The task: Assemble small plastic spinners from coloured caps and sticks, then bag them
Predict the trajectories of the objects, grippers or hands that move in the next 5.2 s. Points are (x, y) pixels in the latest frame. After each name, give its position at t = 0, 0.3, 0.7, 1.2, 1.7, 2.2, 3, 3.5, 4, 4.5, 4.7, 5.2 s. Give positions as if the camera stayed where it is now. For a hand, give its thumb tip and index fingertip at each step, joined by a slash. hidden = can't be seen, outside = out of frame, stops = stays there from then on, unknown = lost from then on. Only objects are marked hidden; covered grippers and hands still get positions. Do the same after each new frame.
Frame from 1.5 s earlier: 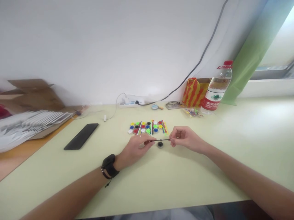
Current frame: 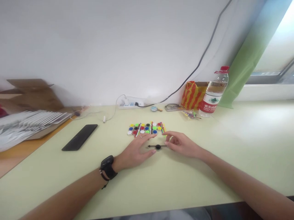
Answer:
black spinner arrow stick: (158, 146) (158, 147) (158, 147) (158, 147) (158, 147) (159, 146) (157, 153) (158, 146) stops
left hand: (155, 151)/(159, 136) (151, 141)/(154, 133) (151, 141)/(154, 135) (151, 142)/(155, 137) (152, 145)/(156, 140) (154, 149)/(158, 143) (157, 148)/(162, 143) (155, 145)/(155, 141) (157, 147)/(156, 142) stops
right hand: (166, 143)/(162, 138) (174, 136)/(188, 153) (169, 134)/(170, 138) (168, 143)/(163, 140) (165, 153)/(157, 148) (165, 150)/(158, 145) (164, 148)/(161, 150) (167, 148)/(164, 130) (164, 148)/(167, 147) (164, 148)/(161, 134) (165, 147)/(162, 134) (163, 147)/(166, 147)

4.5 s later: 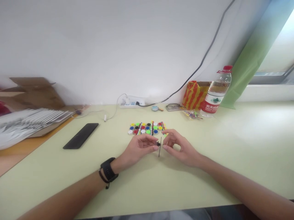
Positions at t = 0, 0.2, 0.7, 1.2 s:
right hand: (165, 148)/(162, 134) (166, 147)/(163, 133) (164, 147)/(167, 147) (166, 144)/(165, 126)

